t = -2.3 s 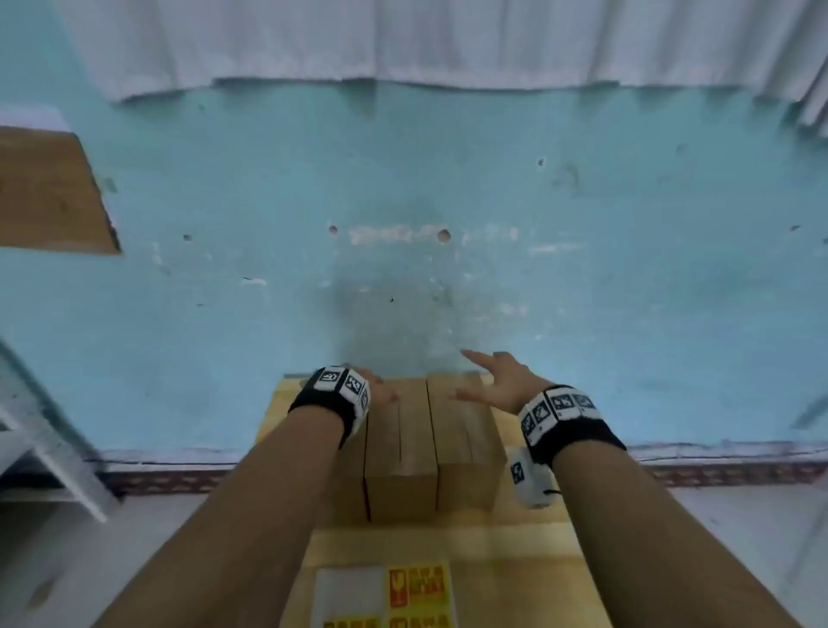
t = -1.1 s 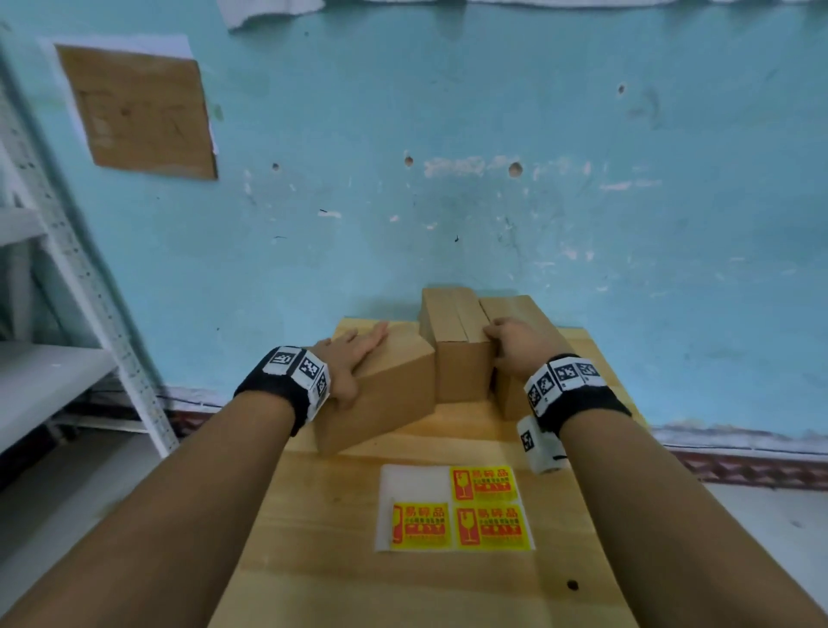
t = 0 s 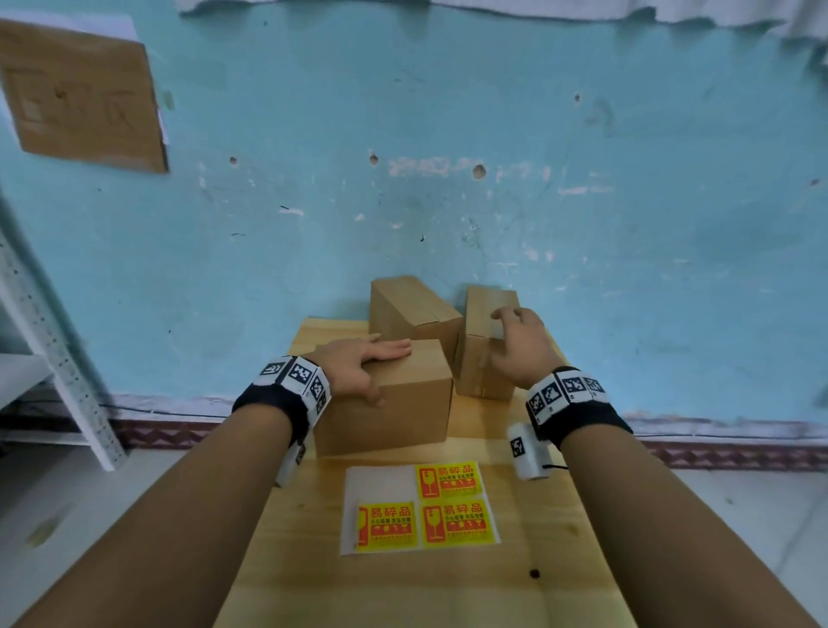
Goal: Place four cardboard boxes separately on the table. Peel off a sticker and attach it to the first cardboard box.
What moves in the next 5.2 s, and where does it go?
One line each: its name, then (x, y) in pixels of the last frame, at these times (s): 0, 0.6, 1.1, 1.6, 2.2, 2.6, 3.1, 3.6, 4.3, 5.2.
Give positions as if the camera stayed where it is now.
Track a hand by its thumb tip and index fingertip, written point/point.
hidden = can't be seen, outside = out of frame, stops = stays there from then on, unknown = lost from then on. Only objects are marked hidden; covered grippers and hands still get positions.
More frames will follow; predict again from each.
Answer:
brown cardboard box: (386, 399) (418, 404) stops
white sticker backing sheet: (419, 508) (419, 508) (419, 508) (414, 491) (417, 488) (424, 489) (433, 482) (448, 483) (484, 491) (484, 491)
yellow and red fragile sticker: (386, 526) (386, 526) (386, 526) (386, 526) (386, 526) (396, 507) (405, 494) (428, 483) (427, 454) (407, 419)
yellow and red fragile sticker: (449, 480) (449, 480) (449, 480) (446, 473) (444, 468) (451, 466) (462, 461) (472, 455) hidden (505, 467)
left hand: (381, 403)/(410, 346) (409, 418)/(441, 353) (421, 421)/(438, 350) (433, 373)/(442, 352) (420, 373)/(421, 361) (394, 506)/(357, 492) (399, 484)/(389, 489) (422, 482)/(430, 461) (428, 461)/(418, 445) (386, 429)/(373, 423)
right hand: (493, 355)/(495, 318) (490, 465)/(502, 471) (466, 517)/(472, 456) (451, 515)/(471, 465) (455, 509)/(466, 462) (463, 509)/(470, 454) (471, 488)/(491, 469) (503, 492)/(481, 468) (444, 446)/(466, 408) (437, 421)/(440, 420)

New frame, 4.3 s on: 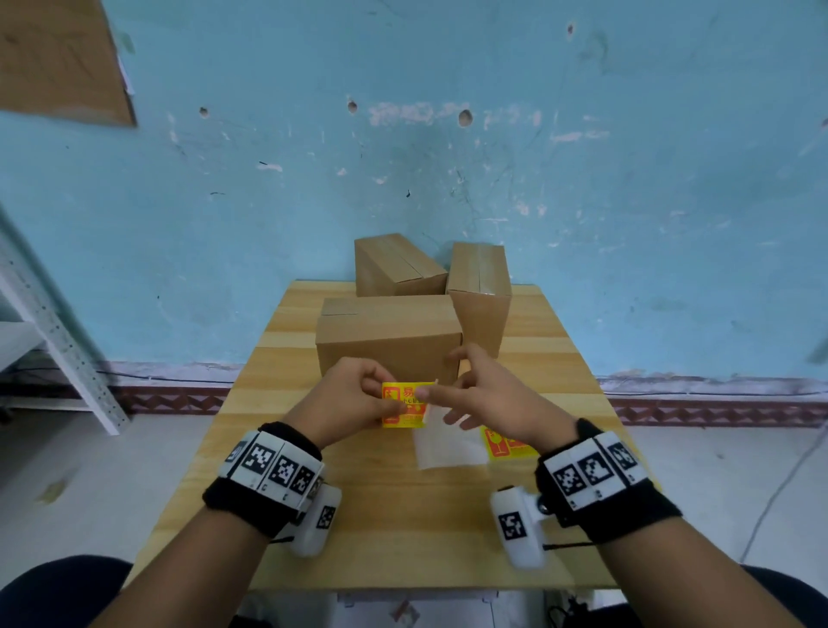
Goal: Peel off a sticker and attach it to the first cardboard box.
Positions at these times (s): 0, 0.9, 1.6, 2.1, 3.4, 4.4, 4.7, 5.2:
brown cardboard box: (389, 339) (389, 339) (388, 350) (406, 384) (394, 382) (392, 385) (388, 383) (382, 386)
yellow and red fragile sticker: (406, 404) (382, 369) (404, 362) (412, 366) (412, 377) (402, 380) (398, 373) (409, 380)
left hand: (405, 410)/(396, 395) (362, 379)/(349, 374) (380, 359)/(375, 358) (388, 367)/(384, 363) (383, 387)/(380, 364) (378, 371)/(382, 366) (371, 361)/(377, 354) (389, 401)/(383, 364)
right hand: (419, 393)/(444, 358) (414, 371)/(416, 369) (430, 366)/(437, 375) (441, 362)/(445, 369) (414, 369)/(437, 375) (417, 366)/(439, 379) (423, 368)/(431, 373) (418, 369)/(427, 371)

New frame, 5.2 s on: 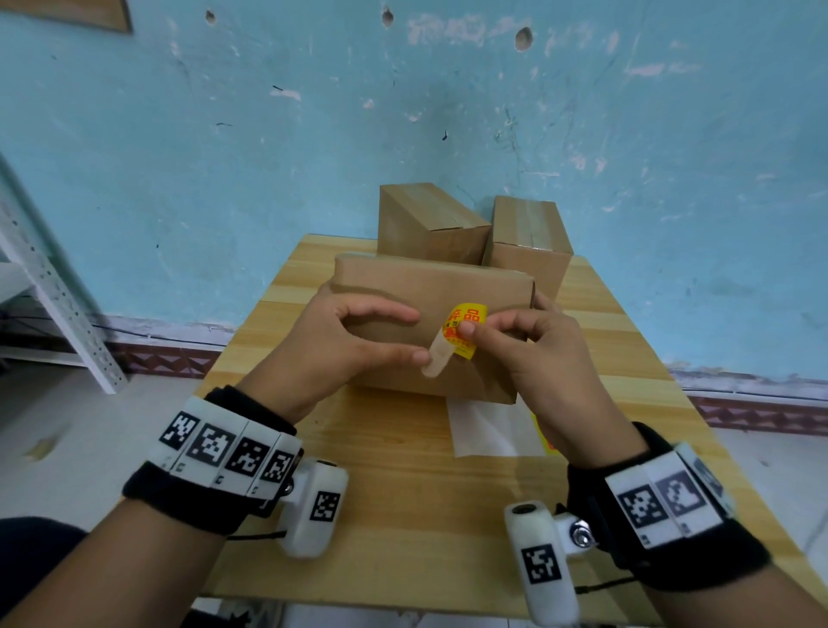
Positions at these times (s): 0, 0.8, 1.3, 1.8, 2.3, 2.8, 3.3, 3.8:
yellow and red fragile sticker: (457, 334) (435, 326) (433, 328) (431, 331) (429, 332) (425, 336) (436, 319) (434, 335)
left hand: (426, 361)/(418, 316) (401, 317)/(406, 329) (402, 322)/(394, 318) (398, 325)/(390, 315) (396, 324)/(391, 324) (394, 312)/(386, 321) (401, 300)/(393, 304) (402, 315)/(389, 323)

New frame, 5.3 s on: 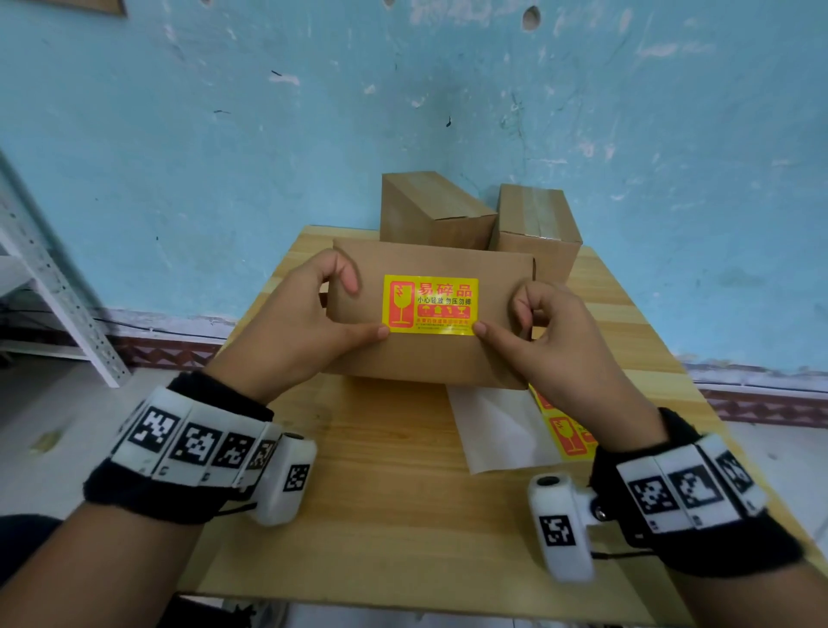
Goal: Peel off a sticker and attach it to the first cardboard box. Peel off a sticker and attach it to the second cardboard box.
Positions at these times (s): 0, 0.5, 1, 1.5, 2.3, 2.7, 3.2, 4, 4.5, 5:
brown cardboard box: (431, 315) (414, 324) (409, 327) (416, 336) (402, 335) (410, 333) (374, 287) (358, 250) (374, 227) (357, 217)
brown cardboard box: (436, 211) (436, 211) (436, 211) (436, 211) (436, 211) (436, 211) (436, 211) (436, 211) (436, 211) (454, 222)
white sticker backing sheet: (520, 429) (520, 429) (520, 429) (520, 429) (520, 429) (520, 429) (520, 429) (539, 368) (591, 373) (647, 355)
yellow and red fragile sticker: (430, 306) (418, 320) (423, 325) (423, 330) (414, 327) (431, 332) (416, 311) (378, 265) (375, 238) hidden
yellow and red fragile sticker: (541, 398) (541, 398) (541, 398) (541, 398) (541, 398) (541, 398) (538, 384) (533, 367) (552, 370) (579, 366)
left hand: (386, 328)/(351, 298) (406, 327)/(361, 244) (383, 295)/(363, 246) (393, 365)/(362, 234) (382, 319)/(353, 250) (329, 375)/(371, 254) (341, 360)/(364, 237) (356, 311)/(327, 240) (376, 276)/(323, 216) (488, 187)/(464, 181)
right hand: (476, 330)/(531, 333) (448, 346)/(515, 282) (459, 318)/(506, 260) (464, 335)/(511, 259) (464, 361)/(507, 252) (481, 357)/(504, 276) (475, 364)/(519, 294) (508, 417)/(475, 397) (547, 428)/(514, 430) (579, 407)/(542, 411)

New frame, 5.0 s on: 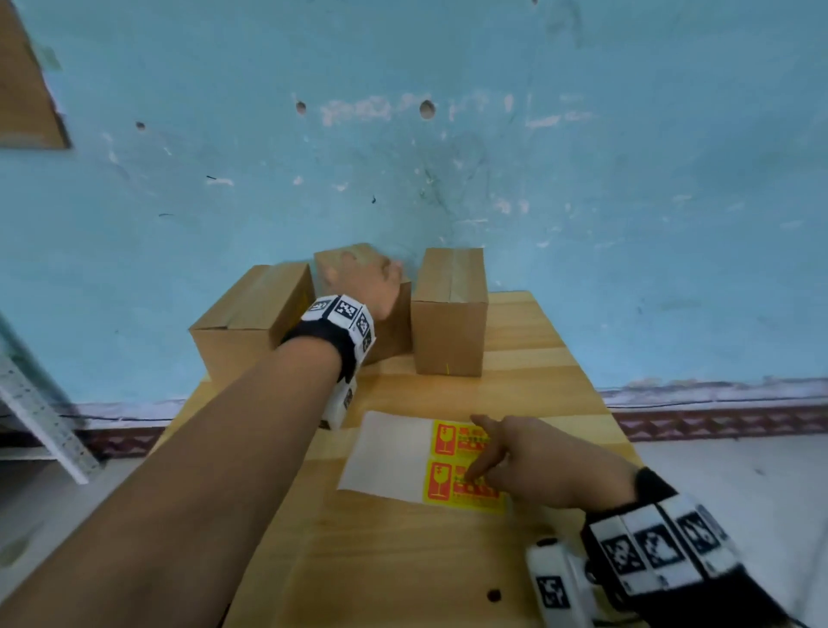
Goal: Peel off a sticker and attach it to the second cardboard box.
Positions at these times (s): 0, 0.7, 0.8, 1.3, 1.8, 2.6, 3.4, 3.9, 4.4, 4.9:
brown cardboard box: (369, 298) (352, 267) (342, 260) (389, 363) (402, 381) (402, 363) stops
white sticker backing sheet: (427, 461) (433, 488) (431, 493) (411, 536) (414, 532) (405, 544) (401, 479) (366, 481) (321, 454) (326, 451)
yellow and red fragile sticker: (462, 439) (467, 459) (465, 459) (440, 487) (442, 484) (432, 494) (448, 445) (375, 442) (325, 421) (316, 418)
left hand: (394, 263)/(379, 257) (371, 275)/(347, 237) (350, 269)/(335, 225) (327, 394)/(360, 323) (353, 404)/(353, 298) (349, 452)/(311, 412) (340, 453)/(310, 425) (396, 464)/(401, 411) (362, 435)/(359, 428) (334, 404)/(342, 410)
right hand: (485, 473)/(454, 481) (478, 471)/(453, 436) (482, 477)/(458, 459) (474, 507)/(447, 502) (470, 500)/(451, 493) (460, 490)/(441, 476) (460, 442)/(458, 429) (423, 418)/(402, 421) (395, 402)/(382, 416) (383, 410)/(387, 414)

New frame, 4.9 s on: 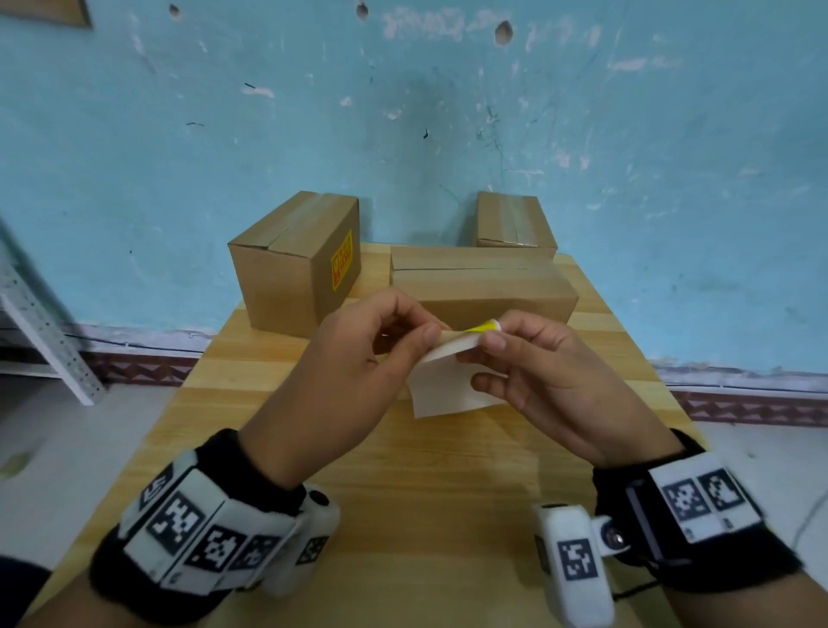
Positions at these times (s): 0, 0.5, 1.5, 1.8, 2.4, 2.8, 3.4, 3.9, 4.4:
white sticker backing sheet: (453, 373) (461, 377) (459, 412) (454, 438) (458, 453) (454, 438) (441, 450) (443, 442) (443, 442)
yellow and red fragile sticker: (463, 333) (437, 320) (423, 325) (401, 318) (448, 361) (480, 372) (486, 392) (458, 348) (483, 334)
left hand: (433, 331)/(440, 339) (401, 314)/(404, 328) (380, 314)/(382, 325) (364, 308)/(366, 317) (456, 389)/(446, 391) (428, 410)/(416, 381) (435, 428)/(430, 398) (419, 351)/(411, 336) (442, 349)/(442, 348)
right hand: (488, 342)/(487, 348) (514, 370)/(515, 364) (522, 417)/(533, 397) (526, 428)/(528, 405) (457, 365)/(444, 393) (485, 380)/(481, 391) (495, 393)/(497, 406) (495, 345)/(498, 360) (511, 338)/(524, 346)

